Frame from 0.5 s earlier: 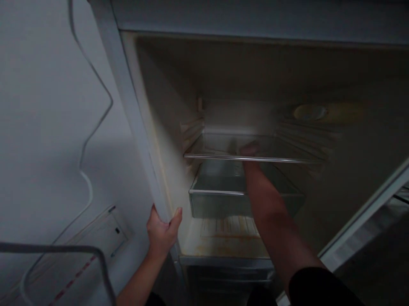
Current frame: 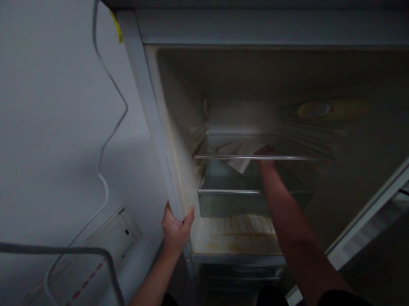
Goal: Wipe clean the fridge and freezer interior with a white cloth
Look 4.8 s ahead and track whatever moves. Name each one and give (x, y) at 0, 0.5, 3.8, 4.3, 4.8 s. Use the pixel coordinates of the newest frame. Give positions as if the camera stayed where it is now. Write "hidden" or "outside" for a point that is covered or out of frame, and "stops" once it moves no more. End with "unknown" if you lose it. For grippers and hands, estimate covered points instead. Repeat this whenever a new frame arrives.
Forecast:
white cloth: hidden hidden (262, 168) (229, 180) (248, 178)

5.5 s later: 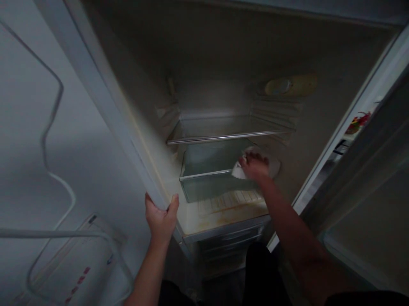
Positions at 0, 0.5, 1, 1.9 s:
white cloth: (251, 165) (249, 162) (247, 159) (188, 203)

